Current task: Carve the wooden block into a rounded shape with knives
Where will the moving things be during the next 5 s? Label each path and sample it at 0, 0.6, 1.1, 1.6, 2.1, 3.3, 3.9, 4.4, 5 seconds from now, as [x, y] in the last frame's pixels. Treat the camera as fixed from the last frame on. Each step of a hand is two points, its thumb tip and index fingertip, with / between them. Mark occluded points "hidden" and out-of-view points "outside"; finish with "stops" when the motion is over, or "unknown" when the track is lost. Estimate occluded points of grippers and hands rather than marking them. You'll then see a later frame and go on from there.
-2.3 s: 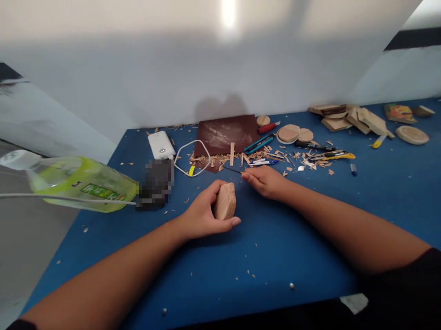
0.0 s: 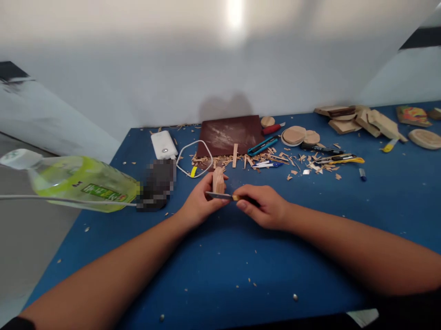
rounded wooden block: [218, 182] [223, 194] [222, 199] [223, 194] [222, 193] [220, 189] [223, 193] [219, 189] [224, 197]
slim yellow and black craft knife: [236, 198] [241, 191] [248, 172] [242, 186] [241, 186] [247, 175] [243, 180] [245, 174] [242, 184]
left hand: [230, 199]/[227, 181] [237, 213]/[231, 191] [235, 221]/[231, 192] [235, 212]/[230, 191] [235, 212]/[229, 190] [236, 202]/[221, 178] [237, 204]/[222, 179] [236, 203]/[218, 179] [237, 209]/[224, 183]
right hand: [240, 204]/[234, 199] [240, 196]/[236, 197] [247, 178]/[243, 180] [244, 187]/[239, 187] [244, 187]/[239, 187] [248, 181]/[242, 178] [244, 184]/[241, 183] [247, 179]/[242, 177] [244, 187]/[239, 184]

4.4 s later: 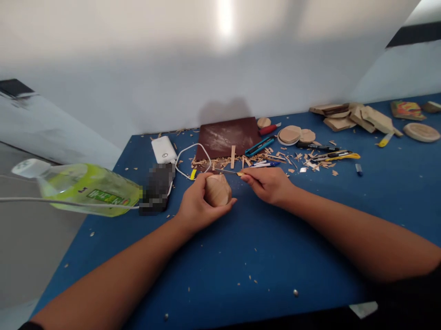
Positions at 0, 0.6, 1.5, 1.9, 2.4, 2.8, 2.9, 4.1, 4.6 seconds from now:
rounded wooden block: [218, 190] [223, 197] [218, 196] [216, 198] [219, 200] [220, 202] [220, 202] [221, 203] [219, 193]
slim yellow and black craft knife: [243, 174] [240, 183] [245, 172] [243, 174] [239, 187] [239, 190] [240, 190] [241, 190] [241, 182]
left hand: [234, 202]/[217, 179] [236, 208]/[223, 184] [231, 216]/[224, 189] [227, 221]/[226, 191] [230, 223]/[228, 194] [232, 219]/[226, 198] [233, 219]/[227, 198] [233, 216]/[223, 190] [233, 204]/[221, 186]
right hand: [244, 178]/[240, 177] [241, 186]/[237, 184] [245, 175]/[243, 177] [242, 181]/[240, 182] [240, 193]/[242, 194] [237, 194]/[246, 194] [236, 194]/[246, 192] [237, 192]/[247, 190] [238, 184]/[248, 184]

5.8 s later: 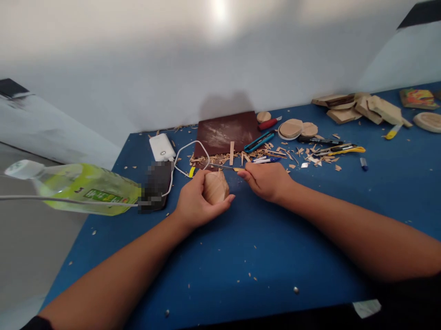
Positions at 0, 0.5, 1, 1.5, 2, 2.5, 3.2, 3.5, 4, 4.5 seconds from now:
rounded wooden block: [216, 187] [220, 192] [217, 186] [219, 192] [220, 194] [215, 186] [210, 186] [215, 192] [216, 199] [212, 190]
slim yellow and black craft knife: [240, 170] [237, 184] [242, 167] [237, 183] [238, 183] [240, 172] [240, 170] [233, 184] [230, 190] [243, 163]
left hand: [231, 197]/[215, 180] [233, 200]/[218, 179] [232, 196]/[214, 179] [233, 200]/[218, 180] [235, 205]/[221, 184] [224, 197]/[225, 183] [214, 197]/[225, 181] [228, 208]/[231, 187] [229, 220]/[234, 192] [223, 211]/[227, 187]
right hand: [239, 173]/[249, 175] [234, 185]/[245, 185] [244, 167]/[256, 169] [236, 184]/[246, 184] [236, 184]/[247, 182] [238, 177]/[247, 184] [238, 179]/[245, 182] [231, 190]/[240, 191] [229, 196]/[236, 190] [241, 168]/[249, 169]

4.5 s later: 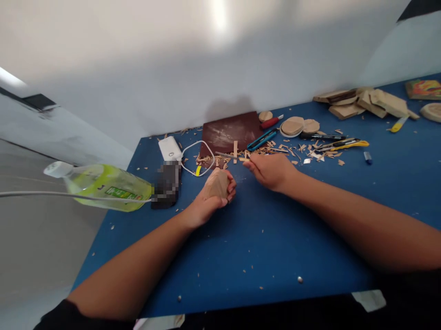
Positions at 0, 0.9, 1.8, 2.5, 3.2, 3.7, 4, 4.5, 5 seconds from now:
rounded wooden block: [217, 185] [223, 186] [216, 182] [222, 184] [225, 189] [222, 184] [223, 185] [222, 183] [222, 181]
slim yellow and black craft knife: [246, 160] [239, 172] [247, 164] [247, 167] [243, 182] [242, 184] [240, 189] [242, 182] [239, 184]
left hand: [228, 204]/[231, 182] [231, 203]/[237, 185] [229, 199]/[228, 179] [238, 191]/[224, 171] [238, 198]/[228, 177] [240, 198]/[230, 175] [240, 197]/[229, 176] [238, 197]/[228, 179] [237, 193]/[228, 177]
right hand: [244, 164]/[252, 166] [239, 174]/[248, 171] [244, 168]/[253, 173] [244, 175]/[254, 180] [241, 188]/[253, 188] [240, 191]/[252, 190] [238, 194]/[251, 192] [241, 186]/[252, 184] [238, 188]/[250, 187]

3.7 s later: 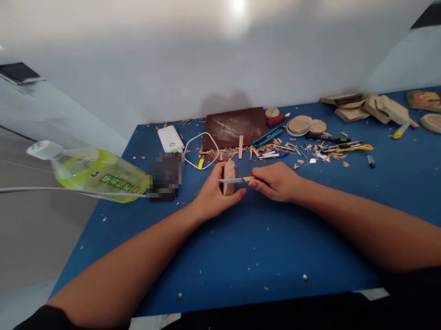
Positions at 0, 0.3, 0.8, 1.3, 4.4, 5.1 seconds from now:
rounded wooden block: [229, 178] [230, 179] [230, 177] [229, 175] [209, 166] [219, 173]
slim yellow and black craft knife: [249, 179] [246, 184] [249, 177] [248, 180] [291, 94] outside
left hand: [247, 193]/[237, 169] [247, 193]/[236, 170] [246, 192]/[236, 173] [246, 188]/[235, 171] [198, 154]/[226, 157] [209, 162]/[237, 166]
right hand: [248, 186]/[259, 186] [245, 189]/[256, 188] [248, 181]/[258, 180] [247, 183]/[256, 183] [259, 108]/[255, 115] [433, 231]/[411, 205]

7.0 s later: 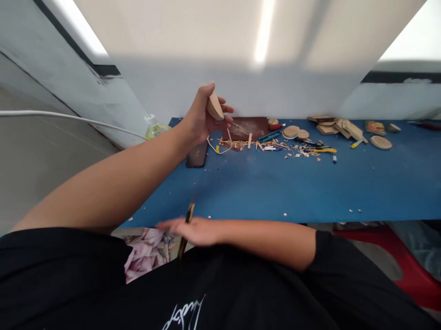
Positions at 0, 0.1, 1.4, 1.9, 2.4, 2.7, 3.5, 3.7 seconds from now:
rounded wooden block: [215, 105] [212, 105] [183, 101] [192, 97] [197, 103] [211, 112] [238, 148] [240, 147]
slim yellow and black craft knife: [186, 230] [183, 224] [256, 172] [256, 172] [256, 172] [256, 172] [264, 143] [265, 139]
left hand: [214, 82]/[224, 102] [210, 80]/[221, 101] [174, 72]/[193, 94] [182, 67]/[202, 92] [192, 76]/[209, 97] [216, 101]/[222, 109] [244, 146]/[245, 146] [244, 148]/[248, 148]
right hand: [175, 218]/[166, 217] [172, 223]/[157, 222] [190, 195]/[207, 172] unknown

